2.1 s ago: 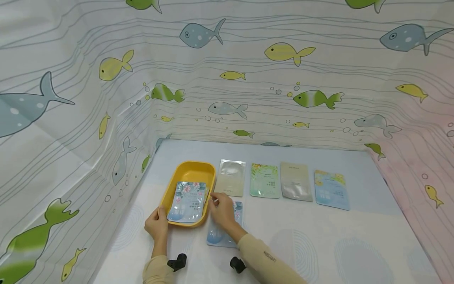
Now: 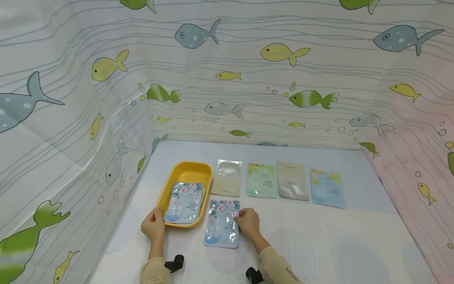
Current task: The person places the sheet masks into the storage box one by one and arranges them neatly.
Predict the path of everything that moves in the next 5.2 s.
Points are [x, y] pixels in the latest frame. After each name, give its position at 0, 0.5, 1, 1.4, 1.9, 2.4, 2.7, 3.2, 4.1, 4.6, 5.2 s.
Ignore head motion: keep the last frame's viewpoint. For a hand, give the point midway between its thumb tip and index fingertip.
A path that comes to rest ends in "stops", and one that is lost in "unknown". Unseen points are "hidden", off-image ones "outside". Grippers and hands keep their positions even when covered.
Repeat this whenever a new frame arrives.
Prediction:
blue sheet mask with pink flowers: [223, 223] [223, 222] [226, 215] [220, 207] [213, 200] [199, 197] [192, 195] [186, 196] [182, 201] stops
right hand: [232, 218] [232, 217] [236, 208] [230, 201] [223, 194] [209, 190] [201, 189] [195, 191] [191, 195] [191, 196] [205, 194]

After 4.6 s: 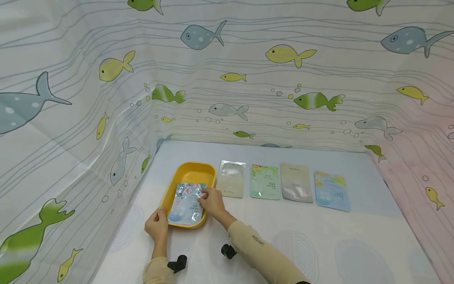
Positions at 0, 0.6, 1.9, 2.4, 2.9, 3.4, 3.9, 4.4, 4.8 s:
right hand: [195, 197] [208, 195] [252, 185] [265, 185] [283, 187] [302, 189] [332, 194] [342, 200] [342, 201]

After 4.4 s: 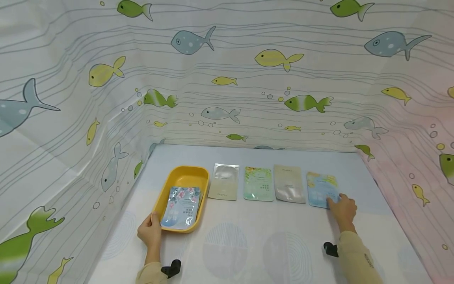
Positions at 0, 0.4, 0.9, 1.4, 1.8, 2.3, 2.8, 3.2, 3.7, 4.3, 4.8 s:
blue sheet mask with yellow flowers: [323, 190] [324, 190] [326, 192] [328, 196] [330, 196] [318, 189] [295, 186] [271, 185] [245, 185] [218, 189] [199, 192]
right hand: [333, 199] [334, 201] [336, 203] [338, 211] [338, 212] [324, 204] [303, 199] [280, 197] [254, 196] [227, 198] [208, 201]

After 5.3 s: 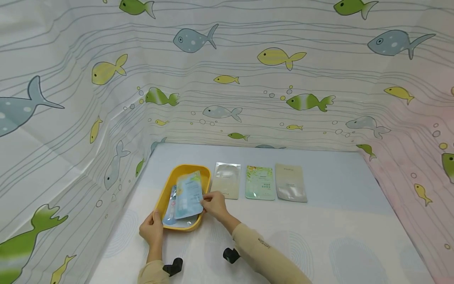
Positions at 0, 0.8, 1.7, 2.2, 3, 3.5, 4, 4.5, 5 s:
blue sheet mask with yellow flowers: [189, 195] [182, 203] stops
right hand: [196, 202] [191, 206] [190, 213] [190, 210] [214, 196] [234, 192] [249, 189] [265, 187] [286, 190]

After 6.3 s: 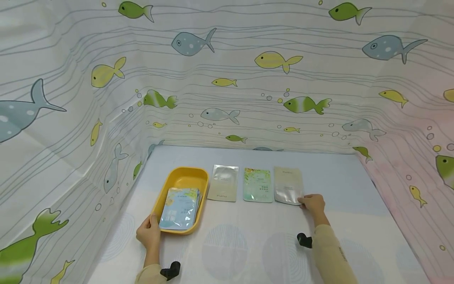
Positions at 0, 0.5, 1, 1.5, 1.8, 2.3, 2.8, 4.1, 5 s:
beige foil sheet mask: [289, 185] [290, 188] [290, 184] [279, 179] [269, 179] [245, 182] [217, 186] [185, 198] [181, 203]
right hand: [299, 200] [299, 203] [299, 199] [290, 195] [278, 193] [254, 196] [228, 198] [193, 208] [187, 213]

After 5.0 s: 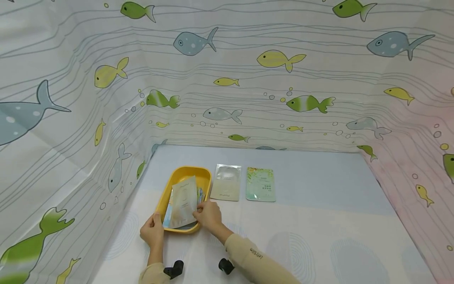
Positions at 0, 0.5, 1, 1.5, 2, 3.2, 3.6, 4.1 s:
right hand: [190, 212] [191, 218] [187, 216] [194, 209] [206, 203] [243, 193] [256, 192] [267, 193]

